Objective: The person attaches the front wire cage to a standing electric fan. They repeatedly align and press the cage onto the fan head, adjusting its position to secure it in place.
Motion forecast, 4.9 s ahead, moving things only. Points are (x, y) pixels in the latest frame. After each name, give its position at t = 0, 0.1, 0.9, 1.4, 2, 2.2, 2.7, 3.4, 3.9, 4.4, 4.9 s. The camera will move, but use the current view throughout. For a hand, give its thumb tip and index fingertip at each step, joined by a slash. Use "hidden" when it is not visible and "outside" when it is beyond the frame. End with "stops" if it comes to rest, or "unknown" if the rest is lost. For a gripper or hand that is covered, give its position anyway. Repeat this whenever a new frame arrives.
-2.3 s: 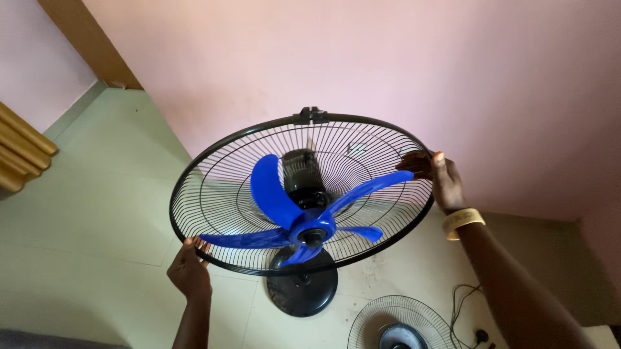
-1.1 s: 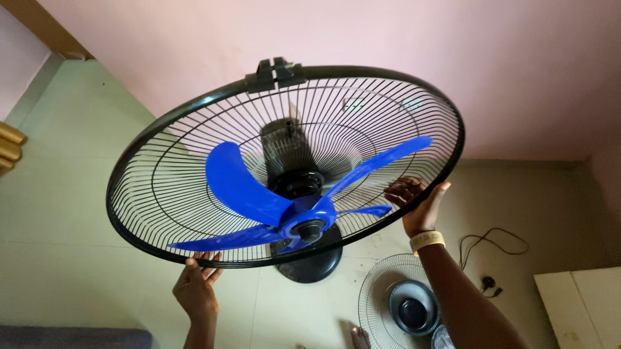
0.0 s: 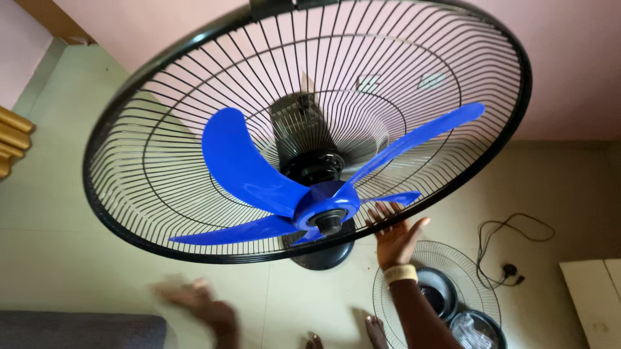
black fan guard rim ring: (307, 126) (304, 133) (317, 138) (314, 135) (300, 162) (303, 166) (303, 171) (309, 170) (283, 208) (264, 202) (270, 216)
standing fan with blue blades: (320, 194) (318, 194) (317, 190) (320, 185) (312, 188) (309, 187) (308, 189) (314, 197) (288, 232) (285, 241) (296, 240)
left hand: (216, 249)/(195, 247) (160, 223)/(118, 212) outside outside (323, 12)/outside (318, 1)/outside (294, 8)/(232, 6) (275, 56)/(254, 23) (261, 58)/(253, 34) (225, 97)/(212, 38) (170, 114)/(169, 77)
right hand: (429, 221)/(390, 202) (415, 229)/(378, 211) (370, 234)/(354, 218) (369, 229)/(354, 217) (363, 232)/(349, 224) (368, 232)/(354, 224) (376, 226)/(361, 223) (373, 231)/(362, 226) (453, 161)/(490, 134) (326, 32)/outside (345, 56)/(326, 24)

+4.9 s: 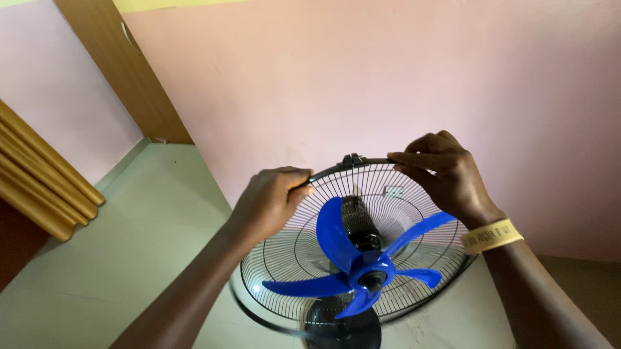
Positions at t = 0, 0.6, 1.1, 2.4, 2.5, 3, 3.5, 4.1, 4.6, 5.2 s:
black fan guard rim ring: (354, 246) (363, 242) (362, 245) (351, 227) (349, 224) (337, 221) (347, 219) (353, 215) (352, 210) (345, 247)
standing fan with blue blades: (369, 262) (367, 261) (367, 263) (364, 256) (362, 253) (359, 257) (361, 256) (365, 253) (366, 251) (355, 267)
left hand: (316, 187)/(314, 170) (307, 191)/(305, 175) (345, 185)/(329, 143) (367, 162)/(371, 147) (367, 163)/(372, 144) (364, 162)/(368, 146) (366, 165)/(372, 154) (359, 154)/(350, 157) (343, 156)/(324, 165) (368, 179)/(377, 155)
right hand: (398, 168)/(390, 154) (406, 164)/(395, 153) (405, 171)/(392, 154) (481, 233)/(462, 220) (476, 242)/(458, 232) (442, 280)/(418, 266) (434, 281)/(423, 271) (406, 301)/(389, 286) (406, 297)/(395, 286) (426, 206)/(456, 185)

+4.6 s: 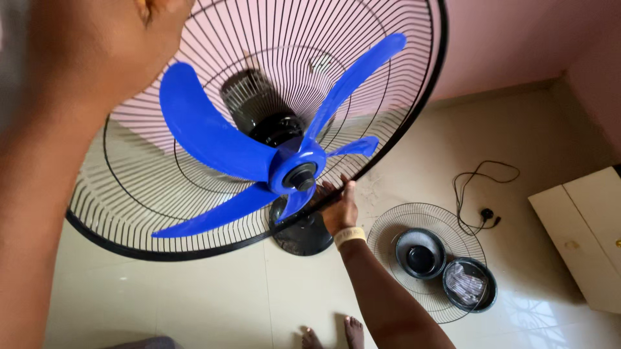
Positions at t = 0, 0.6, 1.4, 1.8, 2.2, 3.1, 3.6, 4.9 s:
black fan guard rim ring: (257, 107) (220, 172) (216, 191) (225, 180) (231, 164) (248, 138) (235, 133) (217, 193)
standing fan with blue blades: (291, 155) (246, 199) (230, 218) (235, 209) (249, 200) (274, 182) (271, 182) (255, 219)
left hand: outside/(140, 29) (212, 27)/outside (101, 183)/(85, 131) (99, 185)/(90, 159) (126, 225)/(126, 205) (172, 220)/(175, 230) (181, 234)/(189, 235) (229, 96)/outside
right hand: (353, 185)/(340, 177) (338, 56)/outside (194, 16)/(265, 11) (193, 42)/(268, 12) (185, 40)/(248, 8) (146, 50)/outside (145, 53)/outside (218, 48)/outside

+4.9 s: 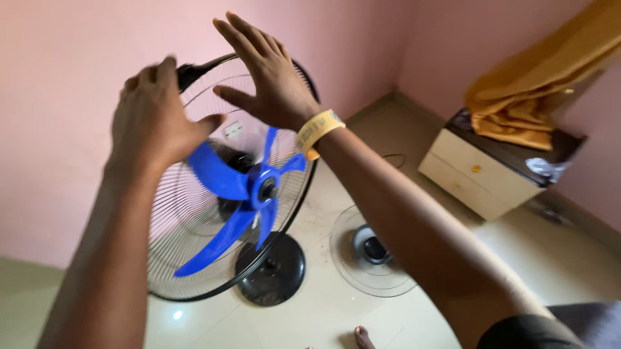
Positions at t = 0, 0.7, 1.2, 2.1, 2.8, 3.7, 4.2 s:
black fan guard rim ring: (228, 176) (214, 170) (209, 155) (190, 156) (190, 159) (193, 172) (215, 181)
standing fan with blue blades: (255, 182) (250, 181) (254, 175) (240, 186) (242, 188) (251, 190) (259, 192)
left hand: (219, 118)/(170, 61) (166, 100)/(152, 89) (160, 99)/(150, 82) (167, 106)/(158, 107) (165, 98)/(162, 108) (146, 207)/(115, 189) (167, 271)/(150, 286)
right hand: (212, 92)/(216, 18) (305, 233)/(324, 217) (293, 236)/(305, 230) (295, 210)/(281, 211) (281, 221)/(282, 211) (284, 224)/(288, 213) (286, 222)/(291, 210)

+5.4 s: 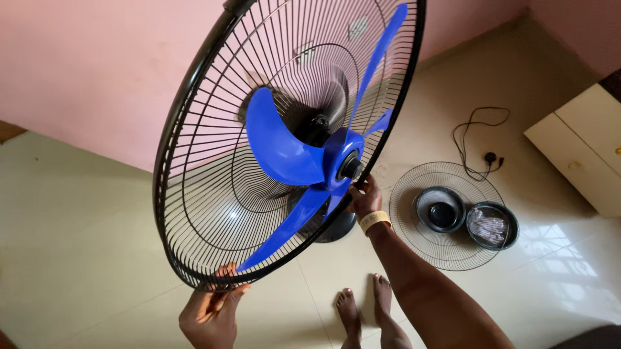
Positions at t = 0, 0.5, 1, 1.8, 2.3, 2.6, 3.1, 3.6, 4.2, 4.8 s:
black fan guard rim ring: (289, 126) (289, 123) (293, 121) (300, 123) (300, 133) (298, 139) (301, 161) (299, 172) (307, 163) (328, 164)
standing fan with blue blades: (332, 152) (332, 150) (330, 150) (329, 148) (329, 149) (327, 155) (336, 176) (325, 176) (331, 172) (345, 168)
left hand: (242, 286)/(226, 266) (238, 278)/(225, 273) (233, 270)/(225, 277) (159, 202)/(146, 207) (199, 106)/(138, 55) (188, 84)/(185, 44) (203, 83)/(194, 42) (211, 85)/(197, 60) (230, 76)/(214, 58) (229, 51)/(221, 46)
right hand: (351, 186)/(361, 171) (352, 189)/(361, 175) (354, 191)/(366, 177) (352, 190)/(366, 175) (353, 194)/(363, 181) (353, 190)/(361, 183) (382, 1)/outside outside outside outside

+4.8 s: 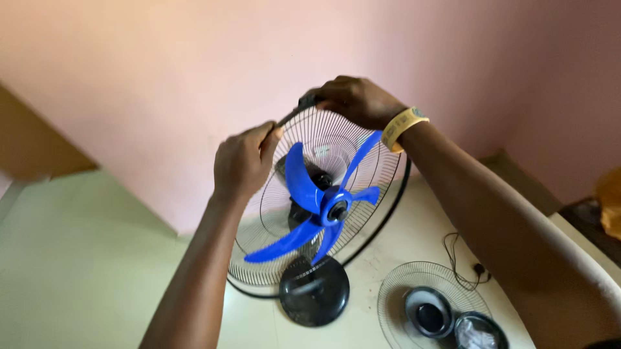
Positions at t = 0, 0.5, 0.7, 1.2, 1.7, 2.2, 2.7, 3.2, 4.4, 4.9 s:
black fan guard rim ring: (318, 196) (321, 191) (320, 187) (321, 187) (314, 184) (314, 184) (309, 183) (305, 179) (313, 181) (309, 185)
left hand: (280, 128)/(275, 126) (266, 137)/(257, 134) (255, 144)/(245, 138) (259, 147)/(245, 143) (219, 223)/(211, 212) (214, 256)/(208, 248) (245, 307)/(245, 293) (277, 294)/(263, 292) (290, 285)/(244, 303) (321, 102)/(298, 101)
right hand: (319, 111)/(308, 97) (325, 103)/(311, 95) (333, 94)/(314, 89) (336, 97)/(323, 91) (339, 89)/(328, 91) (338, 93)/(327, 92) (344, 92)/(332, 92) (344, 90)/(331, 89) (347, 93)/(332, 92) (346, 96)/(332, 92)

